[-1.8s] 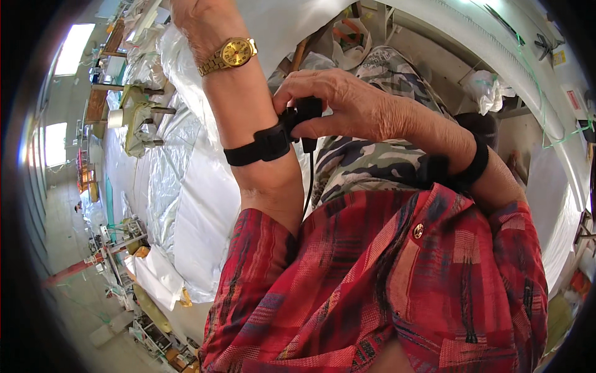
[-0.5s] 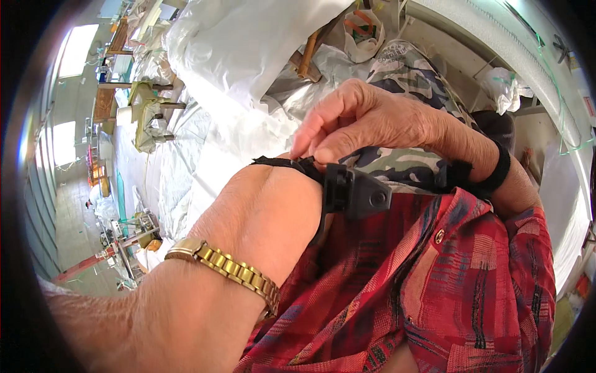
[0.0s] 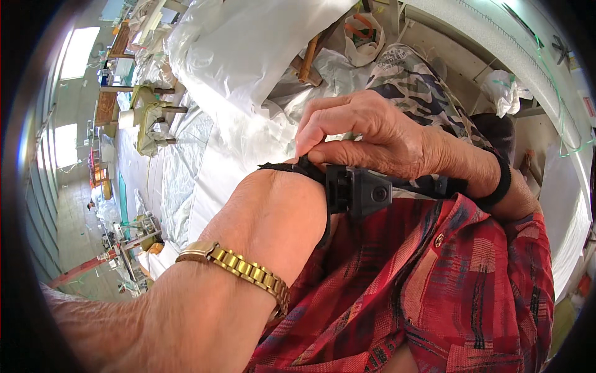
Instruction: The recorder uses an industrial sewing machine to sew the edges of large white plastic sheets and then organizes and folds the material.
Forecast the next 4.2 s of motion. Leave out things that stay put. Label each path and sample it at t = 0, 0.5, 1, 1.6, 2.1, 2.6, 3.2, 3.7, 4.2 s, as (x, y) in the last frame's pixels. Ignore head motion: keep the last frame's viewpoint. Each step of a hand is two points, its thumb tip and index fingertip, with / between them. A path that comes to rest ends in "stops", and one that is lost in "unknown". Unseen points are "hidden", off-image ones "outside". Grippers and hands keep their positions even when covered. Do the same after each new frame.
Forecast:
white woven plastic sheet: (251, 45) (251, 45) (251, 45) (251, 37) (257, 37) (254, 40) (230, 40) (275, 75) outside
left hand: (66, 224)/(87, 247) (62, 184)/(72, 191) (272, 75)/(266, 71) (264, 81)/(263, 82) (229, 62)/(230, 64) (210, 83)/(215, 78) (47, 168)/(42, 175) unknown
right hand: (313, 163)/(305, 154) (352, 104)/(333, 86) (471, 32)/(457, 7) (472, 28)/(461, 8) (476, 27)/(462, 8) (382, 35)/outside (386, 7)/outside unknown

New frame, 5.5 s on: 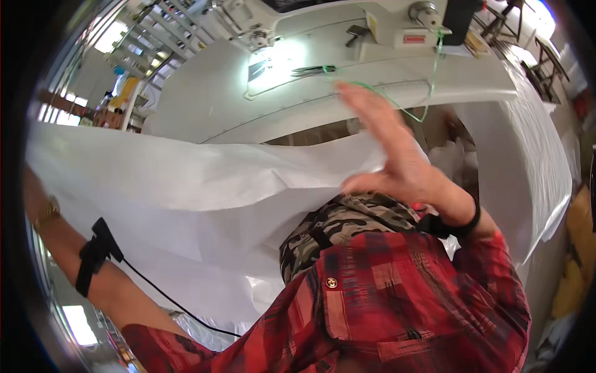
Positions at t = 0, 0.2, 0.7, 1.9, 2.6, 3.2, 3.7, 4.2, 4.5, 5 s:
white woven plastic sheet: (190, 196) (192, 193) (299, 178) (364, 165) (352, 169) (307, 167) stops
clear plastic liner bag: hidden hidden (456, 180) (456, 180) (456, 180) (456, 180) (462, 204) (459, 166) (346, 110) (268, 71)
right hand: (361, 181)/(359, 116) (291, 204)/(275, 149) (370, 214)/(381, 218) (422, 241)/(424, 239) (417, 263)/(425, 254) (416, 258)/(424, 254) (427, 241)/(428, 241) (503, 154)/(504, 138) (363, 215)/(343, 160) (406, 155)/(427, 114)

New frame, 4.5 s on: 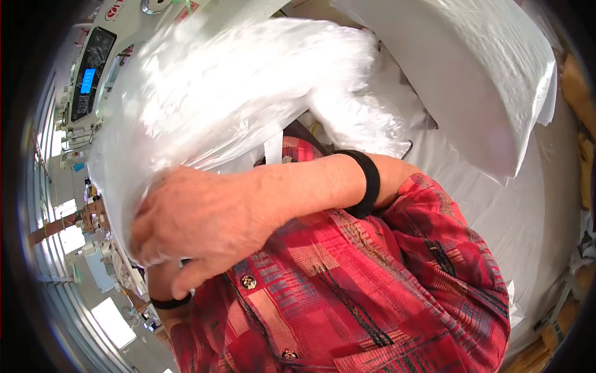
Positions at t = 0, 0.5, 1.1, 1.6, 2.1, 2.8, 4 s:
clear plastic liner bag: (237, 89) (176, 86) (209, 172) (182, 108) (162, 207) (184, 277) (188, 283)
left hand: (140, 188)/(136, 164) (88, 283)/(82, 282) (166, 268)/(164, 266) (97, 202)/(96, 200) (117, 317)/(117, 311) (142, 347)/(138, 340) outside
right hand: (179, 282)/(143, 251) (283, 121)/(276, 60) (280, 38)/(279, 42) (97, 201)/(55, 193) (147, 193)/(106, 170) (160, 237)/(148, 197) (154, 251)/(160, 242)

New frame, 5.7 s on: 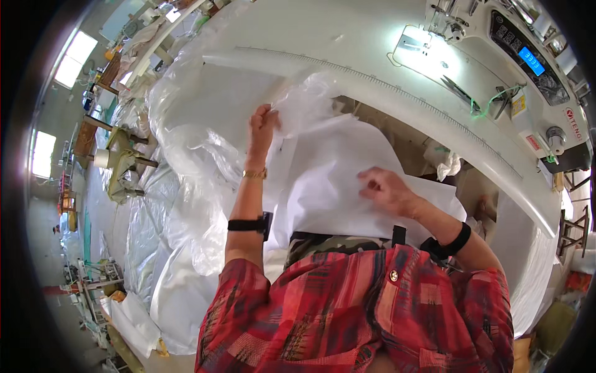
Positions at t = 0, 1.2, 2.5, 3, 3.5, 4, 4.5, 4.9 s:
white woven plastic sheet: (335, 182) (253, 147) (327, 110) stops
clear plastic liner bag: (228, 149) hidden (357, 158) (341, 171) (338, 184) (353, 182) (353, 184) (338, 183)
left hand: (275, 111)/(276, 112) (332, 168)/(333, 143) (379, 174)/(401, 135) (397, 219)/(429, 190) (396, 243)/(427, 210) (331, 137)/(321, 91) (216, 232)/(212, 229) (274, 255)/(271, 254)
right hand: (362, 196)/(361, 180) (432, 343)/outside (444, 174)/(442, 145) (477, 120)/(414, 117) (412, 144)/(404, 143) (391, 212)/(392, 198) (409, 138)/(421, 135) (406, 101)/(411, 99)

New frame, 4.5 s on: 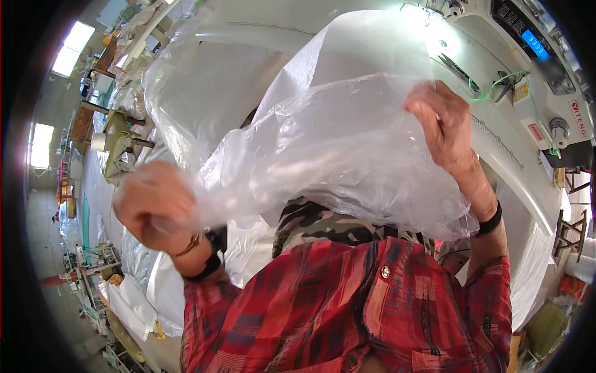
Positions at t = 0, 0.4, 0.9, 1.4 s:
clear plastic liner bag: (331, 154) (325, 158) (311, 155) (309, 164)
left hand: (183, 200)/(183, 199) (261, 232)/(259, 231) (259, 214)/(255, 204) (157, 198)/(115, 180)
right hand: (398, 110)/(412, 108) (399, 74)/(404, 73) (400, 63)/(402, 64) (381, 56)/(396, 61)

